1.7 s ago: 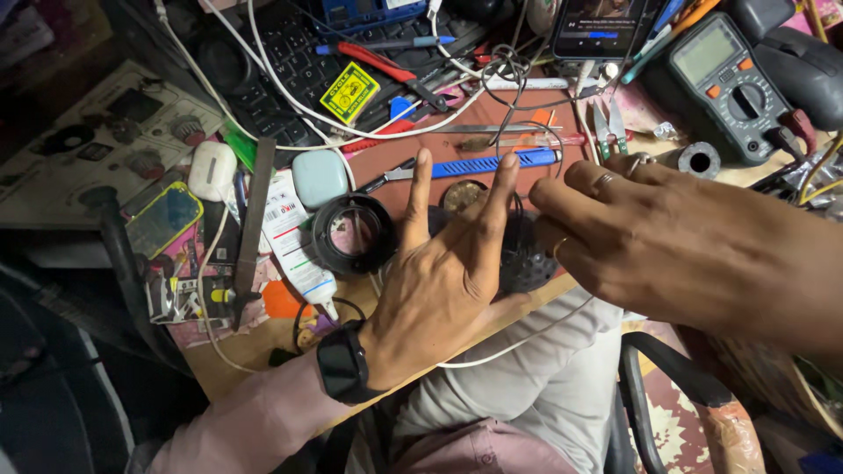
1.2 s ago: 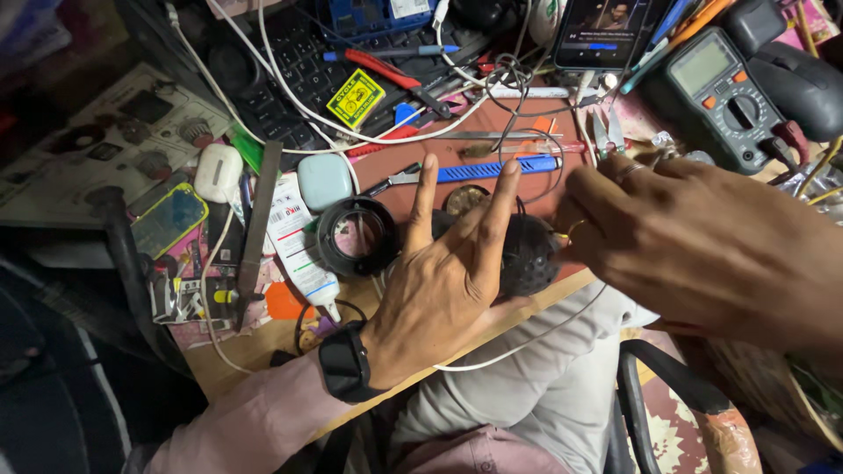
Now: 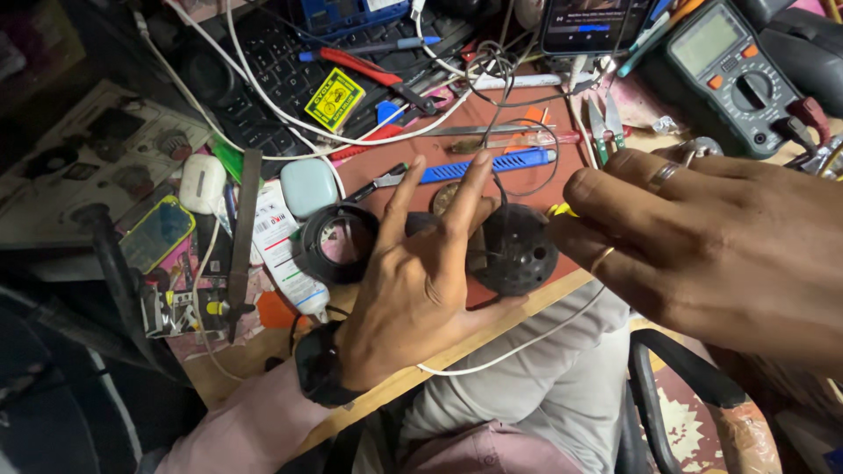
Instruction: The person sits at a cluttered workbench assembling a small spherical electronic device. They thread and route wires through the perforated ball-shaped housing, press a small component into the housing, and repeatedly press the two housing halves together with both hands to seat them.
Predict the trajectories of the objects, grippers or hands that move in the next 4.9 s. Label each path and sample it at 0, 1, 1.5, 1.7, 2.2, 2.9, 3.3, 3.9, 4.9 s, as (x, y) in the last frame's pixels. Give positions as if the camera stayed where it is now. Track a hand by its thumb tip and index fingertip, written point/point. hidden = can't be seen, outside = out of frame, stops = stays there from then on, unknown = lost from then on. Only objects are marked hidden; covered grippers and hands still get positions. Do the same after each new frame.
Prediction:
black dimpled ball-shaped housing: (514, 250) (510, 236) (497, 246) (502, 248) (510, 251) (513, 254) (520, 261) (521, 273) (519, 270)
small red screwdriver: (563, 184) (558, 108) (558, 108) (558, 108) (558, 108) (558, 108) (558, 108) (555, 105) (566, 317)
left hand: (533, 302)/(475, 161) (521, 292)/(509, 171) (517, 304)/(514, 184) (518, 307)/(519, 192) (520, 308)/(524, 194) (515, 318)/(525, 195) (502, 323)/(525, 206) (518, 328)/(532, 225) (518, 322)/(531, 222)
right hand: (647, 286)/(568, 223) (595, 230)/(614, 185) (495, 297)/(531, 199) (498, 298)/(535, 205) (495, 296)/(544, 206) (504, 306)/(543, 209) (527, 315)/(545, 214) (638, 141)/(635, 114) (637, 355)/(593, 319)

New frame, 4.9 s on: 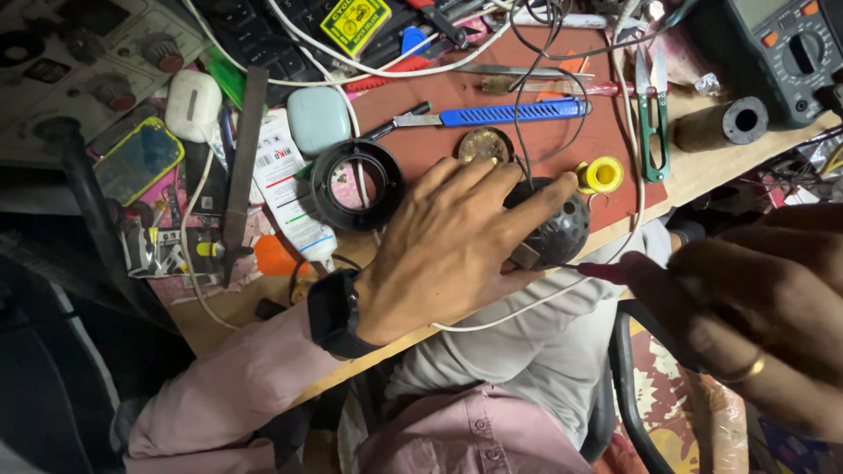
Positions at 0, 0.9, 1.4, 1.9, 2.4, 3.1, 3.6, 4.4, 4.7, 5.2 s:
black dimpled ball-shaped housing: (548, 225) (550, 216) (550, 214) (544, 214) (522, 244) hidden hidden hidden hidden hidden
left hand: (539, 279)/(569, 174) (530, 276)/(567, 172) (531, 275)/(565, 167) (555, 259)/(555, 129) (544, 237)/(544, 130) (542, 242)/(541, 163) (538, 245)/(535, 153) (525, 213)/(515, 163) (537, 240)/(523, 160) (548, 242)/(541, 140)
right hand: (667, 314)/(632, 275) (634, 280)/(540, 257) (619, 302)/(535, 246) (656, 282)/(565, 205) (605, 250)/(536, 219) (569, 254)/(533, 187) (573, 248)/(505, 181) (584, 256)/(531, 176) (570, 273)/(514, 201) (608, 271)/(530, 204)

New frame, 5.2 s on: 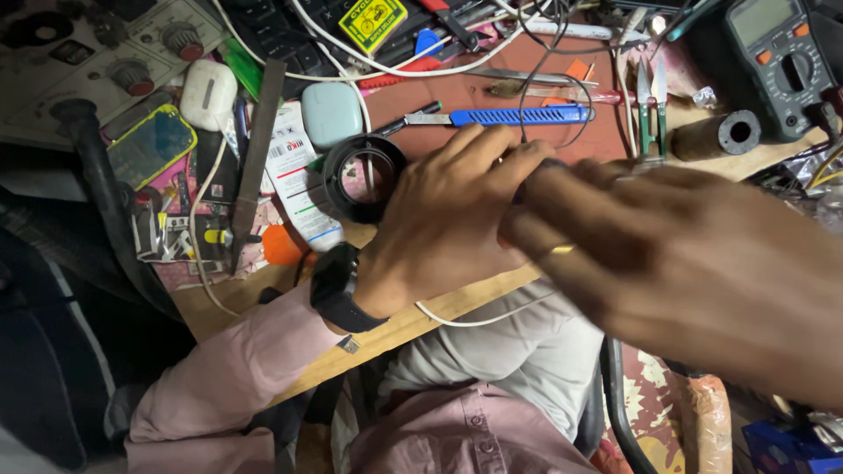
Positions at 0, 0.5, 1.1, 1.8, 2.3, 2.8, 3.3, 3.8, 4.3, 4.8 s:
black dimpled ball-shaped housing: hidden (541, 195) (543, 192) (537, 211) (542, 202) (542, 201) (544, 203) (547, 201) (549, 204) (543, 215)
small red screwdriver: hidden (616, 114) (578, 149) stops
left hand: (549, 240)/(546, 142) (550, 247)/(543, 131) (538, 254)/(560, 130) (534, 265)/(554, 149) (555, 249)/(552, 152) (562, 250)/(549, 153) (556, 256)/(547, 151) (554, 257)/(547, 149) (546, 265)/(560, 142) (536, 271)/(581, 158)
right hand: (606, 269)/(534, 202) (633, 132)/(653, 116) (519, 243)/(590, 162) (512, 253)/(577, 179) (505, 257)/(573, 163) (501, 261)/(572, 159) (511, 244)/(576, 169) (511, 246)/(581, 168) (517, 252)/(588, 178) (516, 266)/(573, 176)

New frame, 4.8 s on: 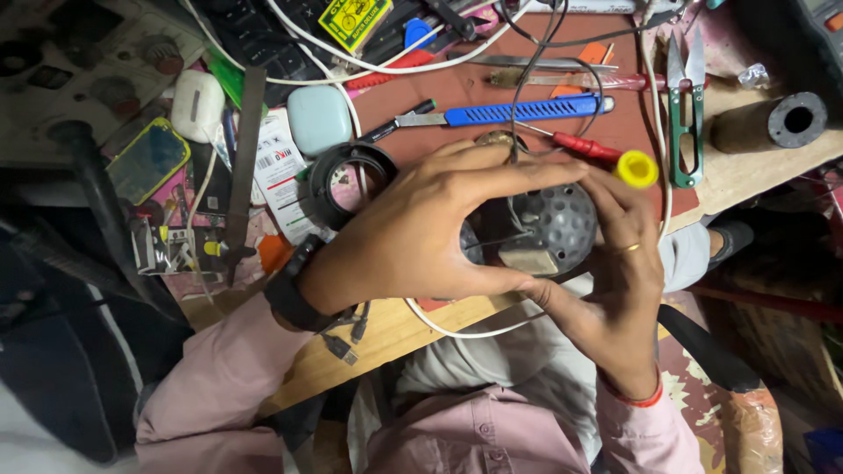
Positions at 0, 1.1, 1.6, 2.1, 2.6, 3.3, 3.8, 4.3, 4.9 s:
black dimpled ball-shaped housing: (545, 228) (546, 237) (544, 235) (544, 236) (545, 236) (546, 236) (549, 235) (549, 229) (552, 204)
small red screwdriver: (585, 147) (685, 125) (617, 283) hidden hidden hidden hidden hidden hidden
left hand: (534, 292)/(583, 167) (550, 284)/(538, 176) (564, 279)/(536, 191) (530, 284)/(533, 194) (536, 287)/(537, 188) (535, 285)/(541, 193) (532, 283)/(539, 177) (544, 277)/(537, 191) (525, 267)/(534, 189)
right hand: (518, 281)/(585, 179) (665, 168)/(682, 135) (702, 382)/(635, 300) (653, 332)/(594, 268) (612, 300)/(599, 253) (634, 318)/(583, 269) (673, 342)/(587, 287) (613, 346)/(548, 292) (590, 321)/(510, 253)

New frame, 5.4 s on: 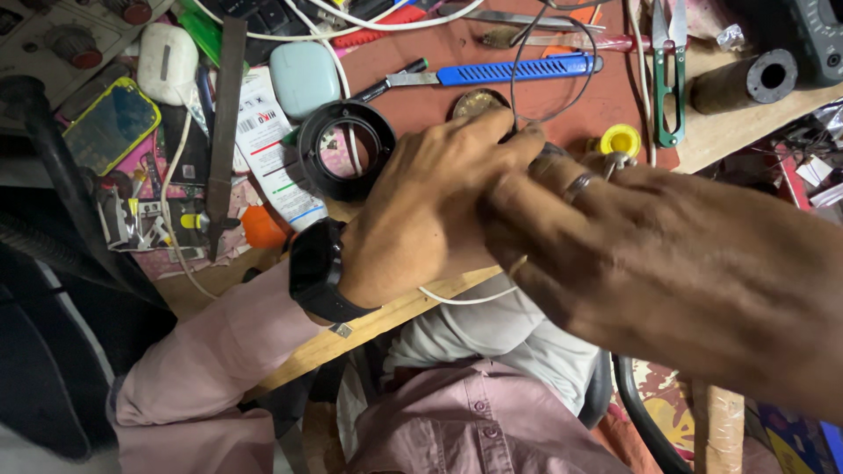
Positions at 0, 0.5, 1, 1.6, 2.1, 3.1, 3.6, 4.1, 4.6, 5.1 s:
black dimpled ball-shaped housing: (548, 158) (546, 160) (549, 166) (550, 163) (541, 175) (534, 187) (536, 191) (543, 179) (541, 190) (544, 195)
small red screwdriver: hidden hidden hidden hidden (707, 57) (606, 62) (606, 62) (606, 62) (716, 217) (596, 189)
left hand: (507, 222)/(531, 143) (525, 206)/(542, 132) (514, 210)/(535, 135) (517, 233)/(542, 130) (544, 231)/(548, 109) (547, 247)/(562, 112) (534, 242)/(568, 117) (549, 230)/(556, 116) (521, 247)/(563, 130) (524, 245)/(567, 123)
right hand: (576, 264)/(555, 221) (599, 259)/(526, 206) (583, 273)/(518, 228) (580, 282)/(527, 240) (663, 110)/(686, 62) (515, 243)/(582, 145) (509, 227)/(588, 152) (622, 116)/(643, 75) (700, 211)/(711, 199) (632, 268)/(579, 208)

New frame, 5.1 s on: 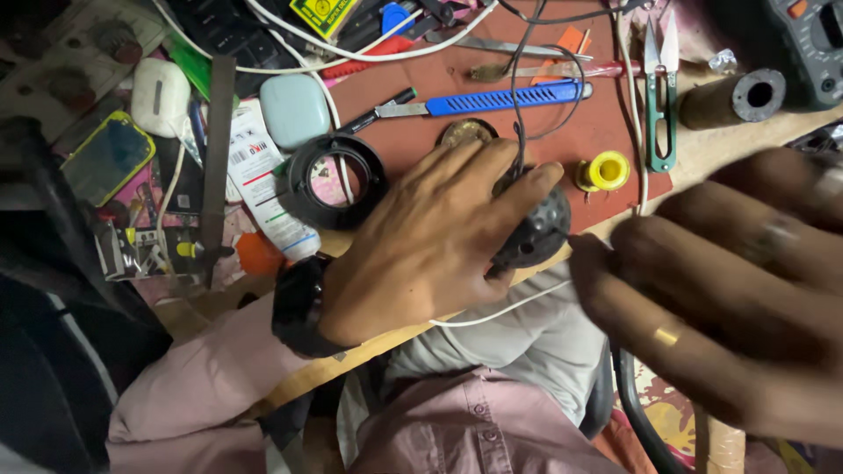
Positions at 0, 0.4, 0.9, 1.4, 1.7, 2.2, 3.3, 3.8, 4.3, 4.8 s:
black dimpled ball-shaped housing: (531, 226) (512, 217) (513, 238) (505, 244) (524, 233) (525, 218) (514, 211) (524, 211) (519, 218) (519, 216)
small red screwdriver: (574, 240) hidden hidden hidden hidden (598, 80) (583, 134) stops
left hand: (513, 274)/(552, 159) (520, 263)/(549, 158) (536, 256)/(516, 185) (528, 257)/(532, 179) (526, 272)/(554, 169) (522, 261)/(548, 158) (512, 261)/(556, 156) (508, 273)/(568, 136) (520, 278)/(565, 175) (518, 273)/(569, 167)
right hand: (614, 311)/(559, 254) (604, 286)/(552, 239) (593, 268)/(576, 230) (600, 276)/(592, 241) (629, 309)/(553, 243) (604, 90)/(611, 59) (502, 254)/(571, 174) (495, 267)/(578, 176) (492, 260)/(573, 191) (494, 256)/(575, 191)

